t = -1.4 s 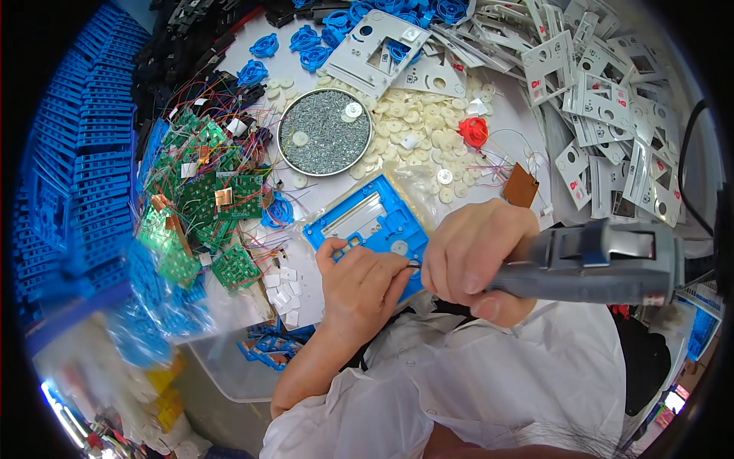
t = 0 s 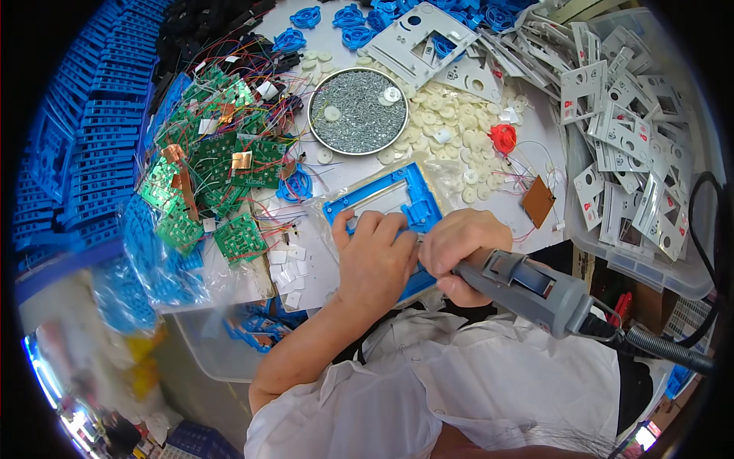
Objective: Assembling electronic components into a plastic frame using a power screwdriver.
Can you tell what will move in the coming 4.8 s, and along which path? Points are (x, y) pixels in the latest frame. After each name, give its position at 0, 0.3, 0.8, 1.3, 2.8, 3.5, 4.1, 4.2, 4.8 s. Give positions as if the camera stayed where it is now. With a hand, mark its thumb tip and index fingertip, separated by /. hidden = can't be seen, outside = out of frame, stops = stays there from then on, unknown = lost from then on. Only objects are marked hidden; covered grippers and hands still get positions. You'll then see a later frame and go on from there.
gray power screwdriver: (522, 289) (523, 287) (519, 307) (551, 273) (513, 289) (522, 280) (542, 267) (518, 270) (633, 135)
left hand: (410, 252)/(410, 243) (408, 251)/(411, 243) (413, 251)/(411, 247) (399, 265)/(397, 241) (408, 269)/(411, 255) (408, 269)/(414, 252) (407, 266)/(413, 251) (408, 267)/(412, 253) (402, 307)/(407, 284)
right hand: (435, 280)/(440, 263) (436, 279)/(443, 264) (428, 289)/(440, 283) (456, 280)/(454, 266) (430, 280)/(434, 270) (438, 276)/(437, 260) (444, 275)/(440, 258) (438, 273)/(438, 262) (538, 164)/(544, 82)

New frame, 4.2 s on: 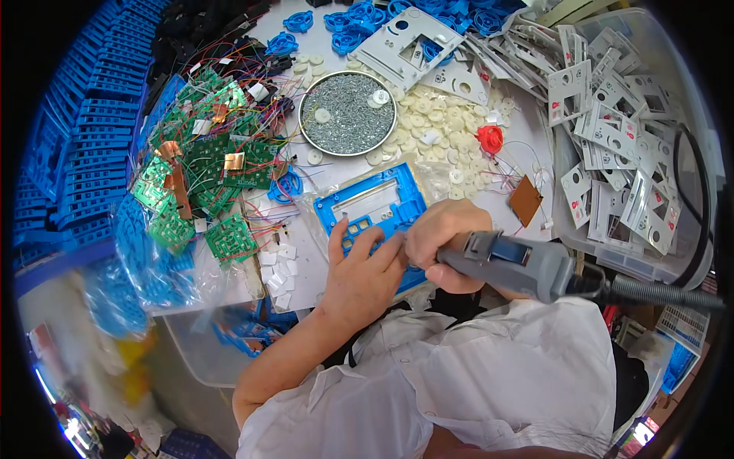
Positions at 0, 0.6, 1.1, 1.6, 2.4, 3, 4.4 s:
gray power screwdriver: (507, 264) (623, 129) (600, 71) stops
blue keypad button sheet: hidden hidden hidden hidden hidden (178, 264) (367, 234)
left hand: (398, 266)/(402, 252) (393, 306)/(397, 283) (379, 305)/(384, 297) (291, 264)/(293, 258) (200, 257)/(196, 260) (181, 267)/(177, 266) (316, 275)/(314, 259)
right hand: (427, 268)/(427, 258) (523, 157)/(527, 79) (439, 233)/(440, 195) (453, 227)/(441, 193) (466, 162)/(457, 119) (439, 203)/(425, 181) (374, 231)/(360, 210)

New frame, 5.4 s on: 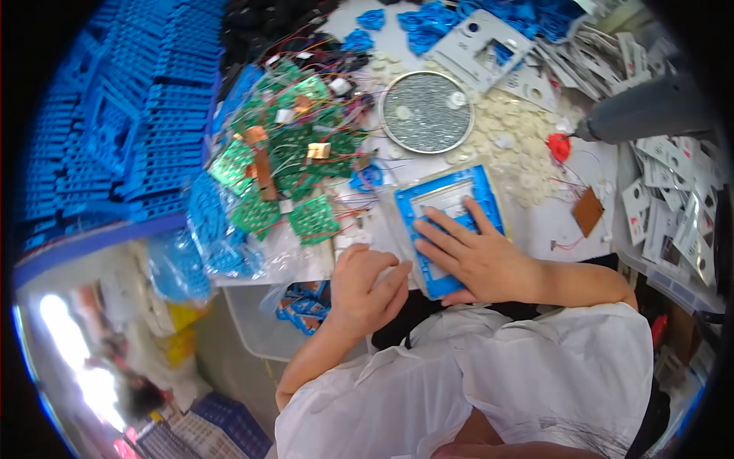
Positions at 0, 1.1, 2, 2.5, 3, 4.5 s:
brown and green wired circuit board: hidden (258, 173) (355, 218) (368, 224) (415, 240) (465, 264)
left hand: (401, 281)/(410, 265) (229, 201)/(226, 193) (356, 252)/(369, 221) (363, 252)/(371, 217) (410, 263)/(422, 231) (468, 336)/(484, 280)
right hand: (446, 303)/(424, 245) (419, 237)/(398, 219) (432, 239)/(410, 229) (514, 235)/(505, 190) (472, 265)/(461, 233) (481, 267)/(505, 260)

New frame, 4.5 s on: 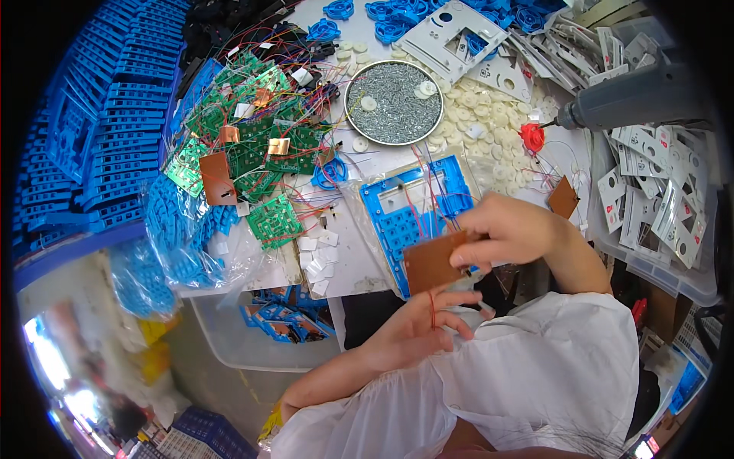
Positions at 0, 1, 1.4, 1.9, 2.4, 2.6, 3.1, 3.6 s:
gray power screwdriver: (637, 94) (637, 94) (637, 94) (637, 94) (637, 94) (608, 50) (587, 58) (594, 100)
brown and green wired circuit board: (439, 262) (407, 232) stops
left hand: (447, 336)/(459, 276) (400, 291)/(401, 255) (415, 299)/(407, 251) (415, 300)/(412, 256) (410, 240)/(407, 224) (388, 113)/(382, 110) (394, 72)/(383, 73) (384, 81)/(377, 78)
right hand: (456, 264)/(481, 255) (424, 231)/(446, 220) (428, 237)/(442, 221) (418, 225)/(429, 213) unknown

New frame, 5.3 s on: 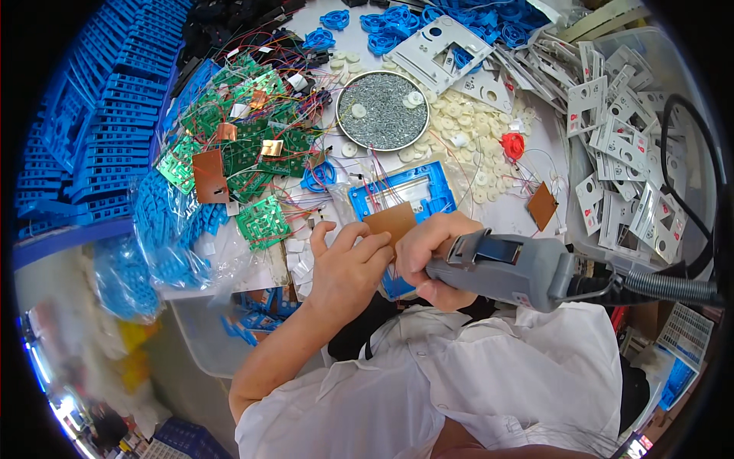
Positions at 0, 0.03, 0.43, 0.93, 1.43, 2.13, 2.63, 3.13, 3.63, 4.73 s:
gray power screwdriver: (499, 266) (499, 268) (488, 295) (553, 265) (556, 272) (509, 228) (508, 226) (492, 259) (546, 240) (478, 229)
left hand: (380, 262)/(387, 252) (380, 262)/(387, 252) (387, 257)/(388, 252) (399, 261)/(400, 255) (405, 258)/(403, 252) (397, 251)/(394, 248) (396, 252)/(395, 246) (397, 253)/(398, 246) (396, 251)/(398, 243) (393, 264)/(385, 259)
right hand: (408, 288)/(410, 262) (406, 288)/(410, 265) (403, 298)/(415, 282) (461, 309)/(449, 271) (469, 316)/(453, 276) (419, 241)/(417, 211) (416, 243)/(415, 214) (400, 246)/(415, 233) (441, 280)/(425, 248) (370, 254)/(365, 228)

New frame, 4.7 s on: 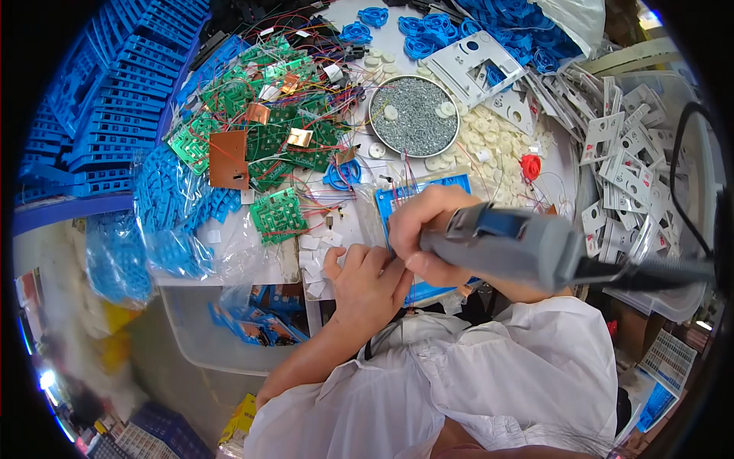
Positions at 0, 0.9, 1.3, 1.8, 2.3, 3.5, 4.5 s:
gray power screwdriver: (499, 244) (559, 256) (518, 241) (545, 254) (573, 270) (508, 238) (606, 125)
left hand: (407, 270)/(400, 265) (397, 259)/(400, 253) (404, 274)/(394, 249) (397, 252)/(394, 240) (390, 265)/(386, 263) (402, 273)/(395, 253) (443, 298)/(454, 276)
right hand: (404, 262)/(401, 235) (466, 304)/(450, 256) (419, 269)/(420, 238) (439, 286)/(438, 251) (481, 317)/(476, 273) (409, 262)/(412, 236) (516, 173)/(543, 84)

